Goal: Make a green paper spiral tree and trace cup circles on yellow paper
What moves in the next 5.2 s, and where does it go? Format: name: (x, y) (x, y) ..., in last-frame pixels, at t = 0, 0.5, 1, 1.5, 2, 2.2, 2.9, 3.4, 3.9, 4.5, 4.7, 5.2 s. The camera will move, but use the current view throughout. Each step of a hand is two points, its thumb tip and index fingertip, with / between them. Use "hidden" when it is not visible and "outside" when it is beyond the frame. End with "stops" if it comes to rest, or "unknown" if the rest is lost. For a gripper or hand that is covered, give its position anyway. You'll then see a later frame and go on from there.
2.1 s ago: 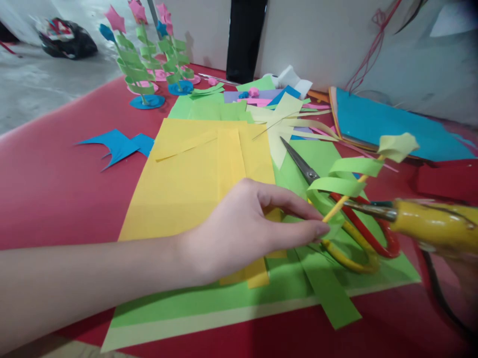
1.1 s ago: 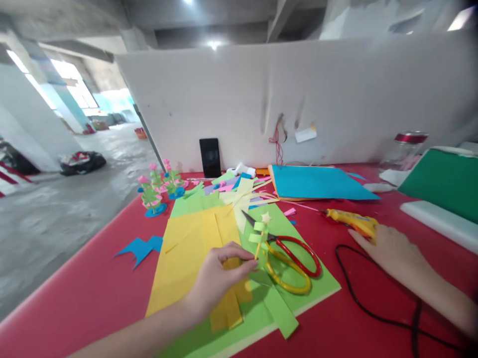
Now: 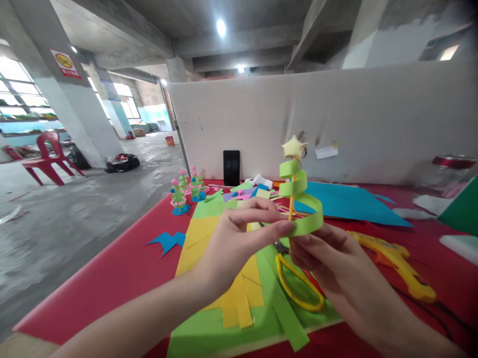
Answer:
green paper spiral tree with star: (297, 193) (298, 195) (296, 195) (296, 195) (295, 196) (294, 195) (292, 197) (291, 197) (290, 198) (286, 201) (282, 204) (281, 205)
left hand: (293, 224)/(296, 232) (300, 231)/(286, 231) (292, 229)/(283, 232) (284, 219)/(280, 224) (286, 216)/(278, 221) (286, 217)/(279, 222) (285, 218)/(276, 222) (285, 216)/(276, 222) (287, 217)/(277, 225) (284, 218)/(259, 196) (287, 224)/(262, 197) (287, 224)/(264, 195)
right hand: (295, 233)/(294, 231) (294, 232)/(295, 242) (291, 231)/(288, 234) (289, 231)/(288, 234) (290, 235)/(288, 238) (289, 238)/(287, 240) (288, 239)/(285, 245) (286, 237)/(283, 242) (285, 238)/(281, 241) (282, 236)/(281, 241) (281, 239)/(279, 247) (282, 240)/(281, 245)

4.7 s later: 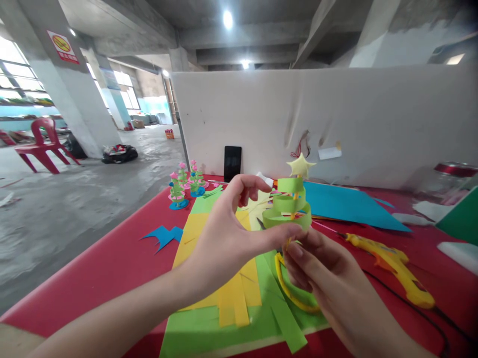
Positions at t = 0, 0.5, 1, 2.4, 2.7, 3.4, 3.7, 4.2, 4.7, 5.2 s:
green paper spiral tree with star: (291, 203) (288, 204) (283, 204) (279, 223) (279, 223) (275, 221) (265, 217) (264, 215) (267, 215) (269, 210)
left hand: (296, 225)/(270, 194) (295, 224)/(272, 192) (287, 213)/(272, 180) (283, 211)/(273, 215) (284, 211)/(274, 214) (280, 207)/(272, 211) (274, 200)/(267, 203) (269, 189)/(268, 192) (276, 200)/(268, 200) (281, 212)/(270, 194)
right hand: (287, 240)/(284, 248) (288, 241)/(287, 246) (284, 235)/(281, 241) (277, 237)/(275, 231) (278, 238)/(274, 232) (274, 244)/(273, 238) (270, 239)/(271, 242) stops

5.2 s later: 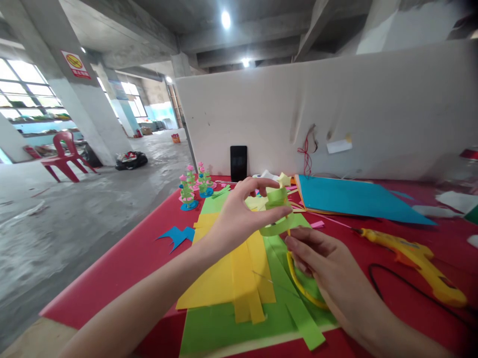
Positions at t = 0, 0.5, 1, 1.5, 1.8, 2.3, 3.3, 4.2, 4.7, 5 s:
green paper spiral tree with star: (279, 207) (282, 205) (279, 203) (317, 181) (305, 189) (297, 194) (310, 195) (305, 205) (314, 191) (318, 193)
left hand: (291, 209)/(279, 191) (293, 209)/(279, 187) (297, 221)/(280, 188) (293, 200)/(285, 190) (298, 206)/(299, 194) (301, 214)/(309, 208) (308, 222)/(309, 210) (311, 233)/(315, 229) (306, 243)/(306, 198) (301, 221)/(307, 209)
right hand: (285, 237)/(284, 239) (286, 235)/(288, 239) (284, 234)/(285, 238) (313, 211)/(310, 213) (304, 217)/(302, 221) (303, 221)/(298, 227) (300, 226)/(295, 239) (299, 233)/(292, 252) (308, 224)/(301, 231) (305, 222)/(299, 237)

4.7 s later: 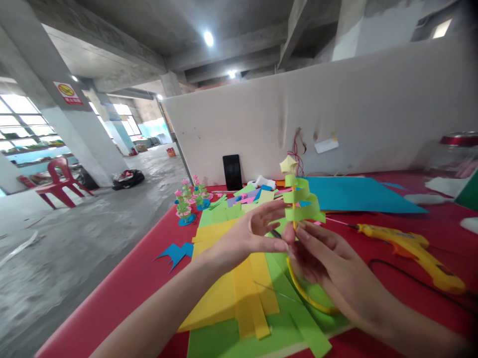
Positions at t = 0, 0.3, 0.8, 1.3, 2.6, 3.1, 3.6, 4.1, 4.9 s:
green paper spiral tree with star: (297, 197) (303, 198) (294, 222) (287, 219) (300, 201) (297, 209) (297, 220) (291, 217) (304, 201)
left hand: (293, 249)/(294, 203) (287, 228)/(294, 214) (283, 257)/(303, 217) (282, 255)/(309, 240) (278, 215)/(278, 218) (280, 222)/(291, 222) (288, 231)/(304, 234) (289, 230)/(296, 233) (262, 201)/(266, 204)
right hand: (295, 229)/(289, 237) (293, 228)/(290, 244) (291, 249)/(288, 275) (294, 257)/(288, 286) (294, 237)/(289, 252) (290, 245)/(287, 264) (287, 253)/(286, 281) (286, 255)/(286, 279) (302, 237)/(303, 265)

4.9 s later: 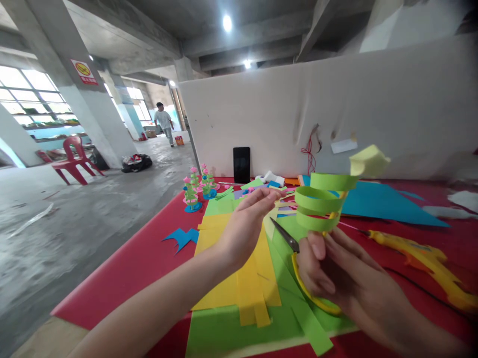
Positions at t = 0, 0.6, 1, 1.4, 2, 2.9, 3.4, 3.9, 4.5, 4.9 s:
green paper spiral tree with star: (326, 197) (312, 191) (302, 192) (307, 197) (308, 193) (322, 196) (303, 194) (306, 190) (304, 193) (303, 193)
left hand: (278, 194)/(282, 197) (254, 185)/(247, 202) (256, 192)/(252, 189) (266, 191)/(262, 185) (282, 205)/(289, 204) (308, 224)/(304, 240) (305, 221)/(302, 227) (284, 220)/(286, 191) (295, 212)/(291, 193) (299, 214)/(293, 195)
right hand: (321, 234)/(320, 262) (313, 218)/(309, 225) (313, 215)/(309, 220) (313, 213)/(312, 228) (307, 215)/(300, 227) (306, 225)/(307, 251) (300, 229)/(296, 230) (307, 221)/(304, 230) (304, 225)/(300, 226) (302, 226)/(301, 234)

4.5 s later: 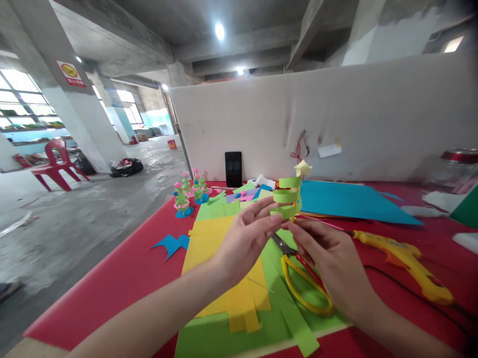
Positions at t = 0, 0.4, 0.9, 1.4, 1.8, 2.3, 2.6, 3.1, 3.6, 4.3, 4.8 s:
green paper spiral tree with star: (288, 197) (288, 198) (285, 200) (284, 202) (278, 204) (264, 213) (200, 193) (168, 217) (168, 222) stops
left hand: (280, 216)/(277, 198) (283, 218)/(279, 199) (278, 217)/(278, 200) (281, 219)/(287, 205) (264, 202)/(259, 181) (270, 207)/(263, 212) (206, 190)/(203, 191) (166, 212)/(166, 211) (167, 218)/(168, 216) (167, 219)/(168, 216) (167, 219)/(169, 211)
right hand: (288, 229)/(286, 229) (287, 229)/(287, 237) (286, 229)/(285, 236) (284, 230)/(278, 225) (280, 232)/(277, 234) (272, 241)/(268, 241) (267, 248)/(265, 247) (267, 260)/(265, 261) unknown

